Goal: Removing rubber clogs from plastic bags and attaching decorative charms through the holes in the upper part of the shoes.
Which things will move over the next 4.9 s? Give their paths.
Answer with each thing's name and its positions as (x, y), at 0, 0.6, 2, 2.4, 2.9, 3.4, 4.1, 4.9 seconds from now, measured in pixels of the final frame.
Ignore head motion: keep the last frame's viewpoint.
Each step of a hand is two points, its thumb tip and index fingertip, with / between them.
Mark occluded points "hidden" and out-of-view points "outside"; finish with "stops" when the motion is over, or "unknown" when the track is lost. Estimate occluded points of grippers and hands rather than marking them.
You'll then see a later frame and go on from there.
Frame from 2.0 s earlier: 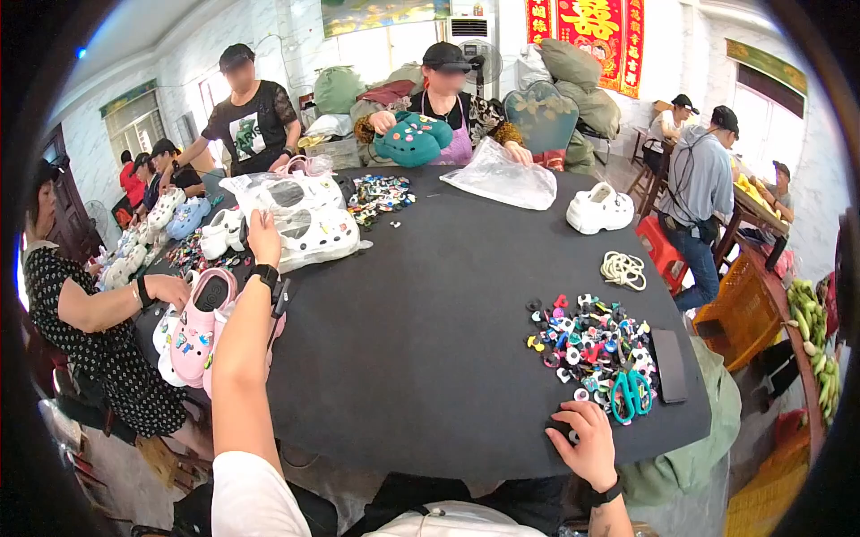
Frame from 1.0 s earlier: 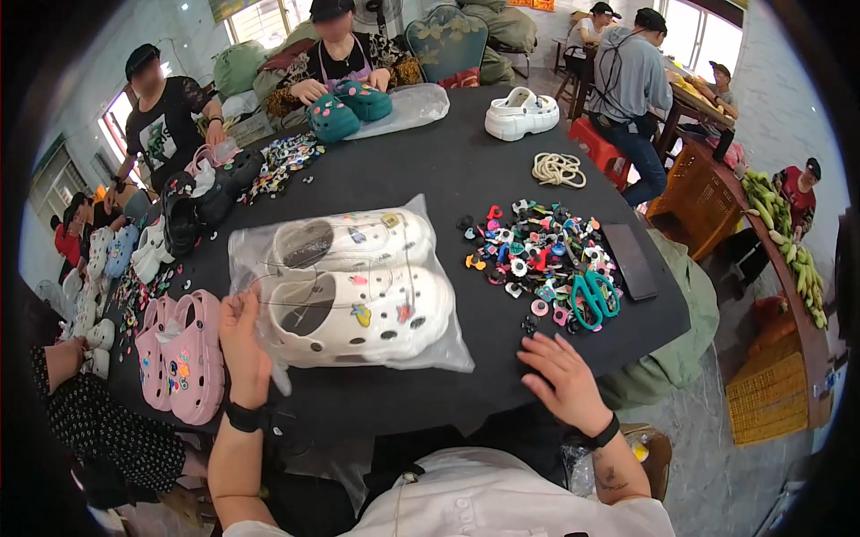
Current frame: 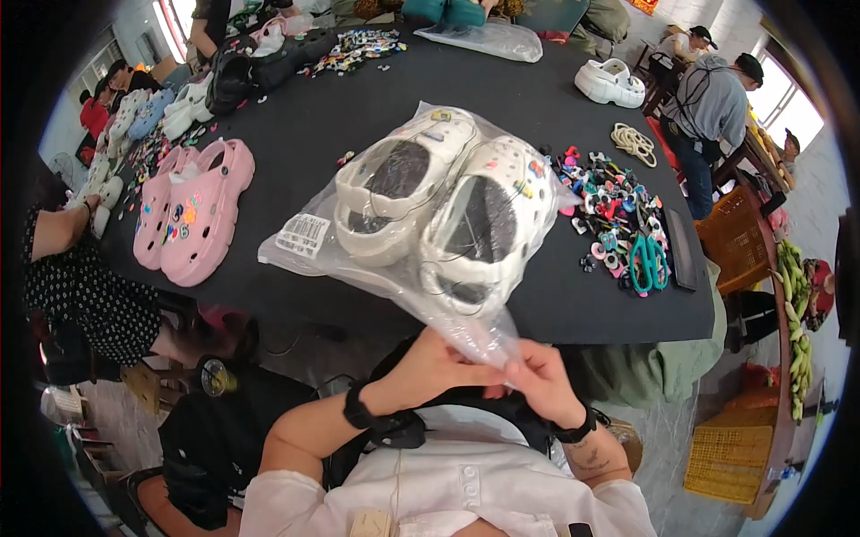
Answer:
clear plastic bag with barcode: (423, 231) (475, 243) (477, 259) (485, 257) (428, 268) (428, 270) (437, 273) (446, 245)
white clog with rainbow umbrella charm: (403, 181) (429, 211) (431, 211) (434, 208) (403, 210) (400, 213) (416, 174) (417, 177)
white clog with pink popsicle charm: (486, 226) (530, 214) (530, 217) (536, 218) (501, 235) (498, 238) (503, 235) (492, 229)
left hand: (497, 371)/(499, 352) (355, 351)/(365, 351) (331, 366)/(328, 382) (307, 347)/(303, 367) (234, 297)/(239, 319) (391, 372)/(393, 362) (434, 262)/(423, 197) (462, 199)/(438, 131)
right hand: (507, 361)/(489, 369) (623, 308)/(613, 318) (468, 375)/(453, 364) (590, 355)/(594, 354) (523, 417)/(526, 413) (529, 427)/(540, 413) (537, 388)/(539, 315) (518, 151)/(522, 154)

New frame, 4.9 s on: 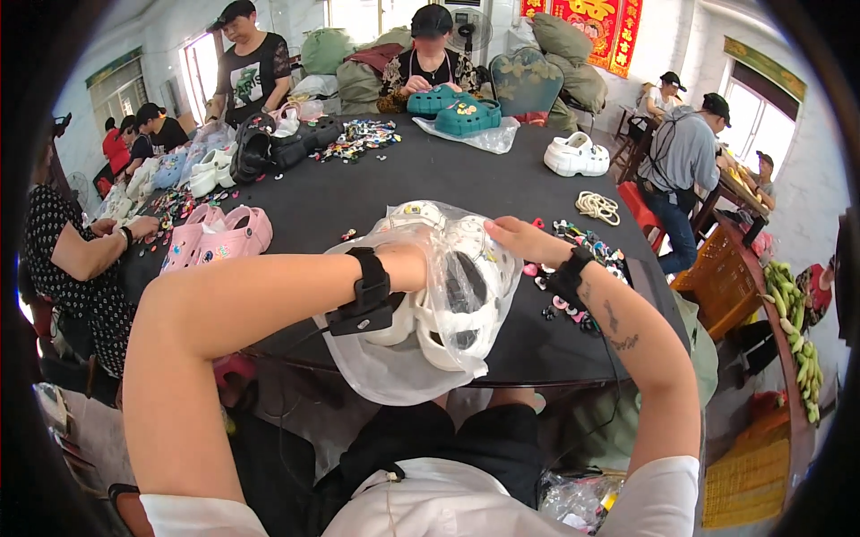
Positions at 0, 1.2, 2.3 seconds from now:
clear plastic bag with barcode: (430, 309) (439, 259) (424, 281)
white clog with rainbow umbrella charm: (403, 248) (208, 198) (494, 302)
white clog with pink popsicle charm: (464, 289) (200, 293) (417, 297)
left hand: (440, 266)/(420, 211) (139, 260)/(146, 196) (399, 220)/(427, 216)
right hand: (485, 225)/(493, 228) (558, 246)/(547, 252) (481, 410)/(508, 338)

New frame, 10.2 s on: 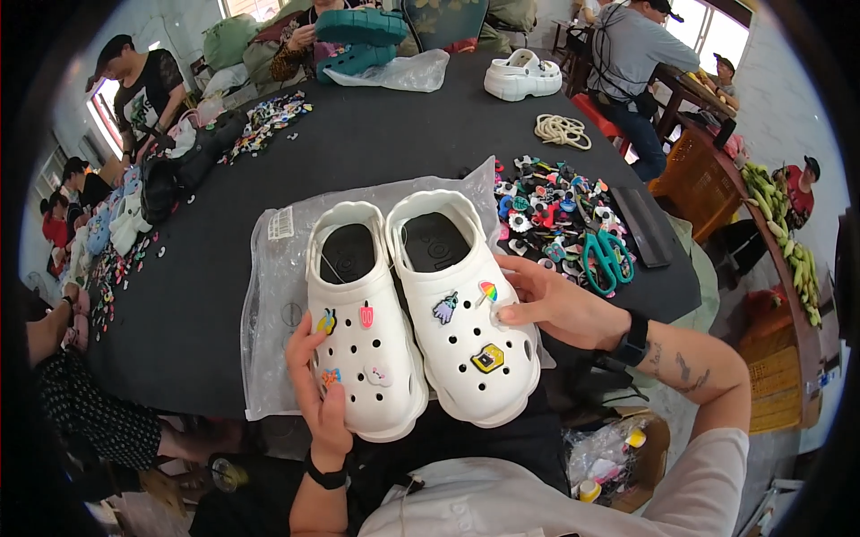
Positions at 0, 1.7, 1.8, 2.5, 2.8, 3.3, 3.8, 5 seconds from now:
white clog with rainbow umbrella charm: (461, 303) (467, 331) (468, 329) (470, 335) (461, 309) (464, 301) (458, 306) (460, 326)
white clog with pink popsicle charm: (363, 320) (365, 338) stops
blue and white charm: hidden hidden hidden hidden (528, 192) (284, 353) (312, 321) hidden
left hand: (340, 386)/(321, 332) (532, 247)/(516, 239) (542, 248)/(526, 240) (538, 255)/(552, 243) (525, 211)/(514, 189) (274, 357)/(292, 352) (312, 327)/(319, 313) (521, 218)/(528, 204)
right hand: (498, 313)/(479, 268) (532, 323)/(524, 310) (532, 322)/(524, 310) (533, 323)/(526, 309) (533, 325)/(525, 311) (542, 323)/(531, 310) (535, 327)/(526, 312) (526, 334)/(522, 315)

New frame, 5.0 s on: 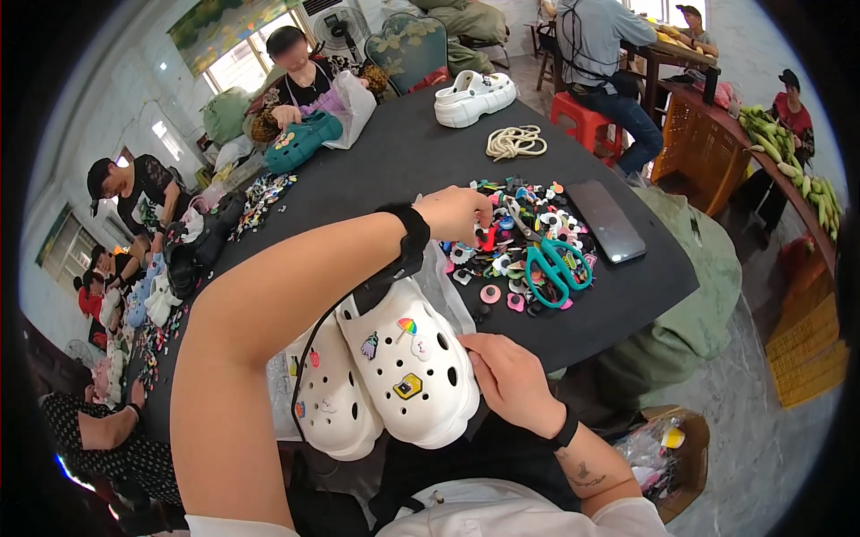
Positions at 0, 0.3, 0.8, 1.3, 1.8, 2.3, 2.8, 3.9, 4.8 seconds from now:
white clog with rainbow umbrella charm: (406, 360) (406, 357) (406, 353) (416, 337) (427, 333) (428, 333) (427, 333) (420, 338) (422, 340)
white clog with pink popsicle charm: (332, 387) (332, 387) (332, 387) (332, 387) (332, 387) (332, 387) (332, 387) (332, 387) (329, 366)
red sneaker charm: (486, 239) (486, 241) (439, 218) (255, 369) (267, 423) (269, 404) (291, 406) (320, 384) (335, 389)
left hand: (475, 245)/(481, 229) (475, 258)/(480, 239) (420, 212)/(439, 217) (237, 357)/(257, 359) (259, 402)/(280, 396) (262, 400)/(274, 381) (285, 413)/(282, 394) (308, 384)/(312, 373) (323, 394)/(313, 361)

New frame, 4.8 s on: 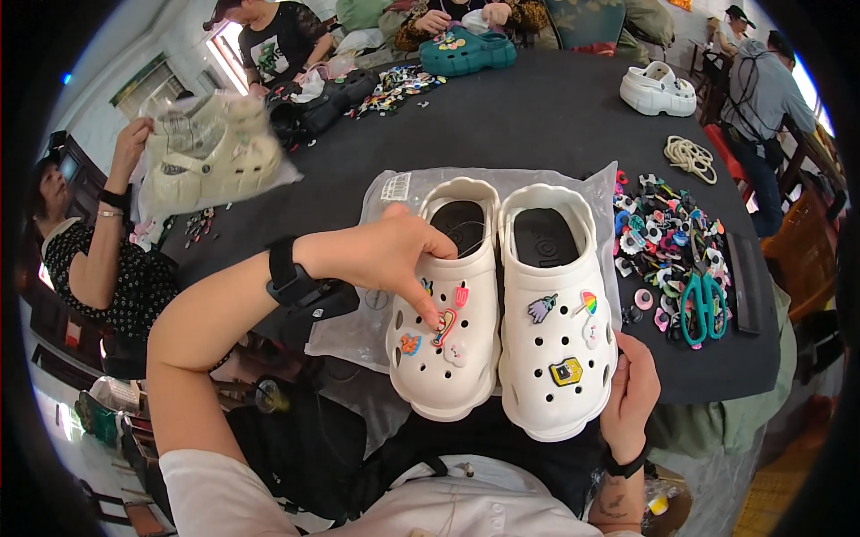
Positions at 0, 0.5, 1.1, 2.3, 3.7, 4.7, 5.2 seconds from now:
red sneaker charm: (443, 328) (449, 330) (450, 332) (451, 349) (438, 338) (448, 337) (452, 342)
left hand: (428, 329)/(426, 284) (438, 332)/(438, 294) (443, 336)/(446, 296) (438, 353)/(453, 319) (427, 341)/(447, 317) (434, 335)/(444, 304) (423, 346)/(455, 283)
right hand: (625, 355)/(617, 337) (624, 357)/(618, 338) (627, 355)/(619, 336) (628, 358)/(618, 340) (624, 352)/(616, 337) (504, 363)/(521, 324) (438, 337)/(475, 271)

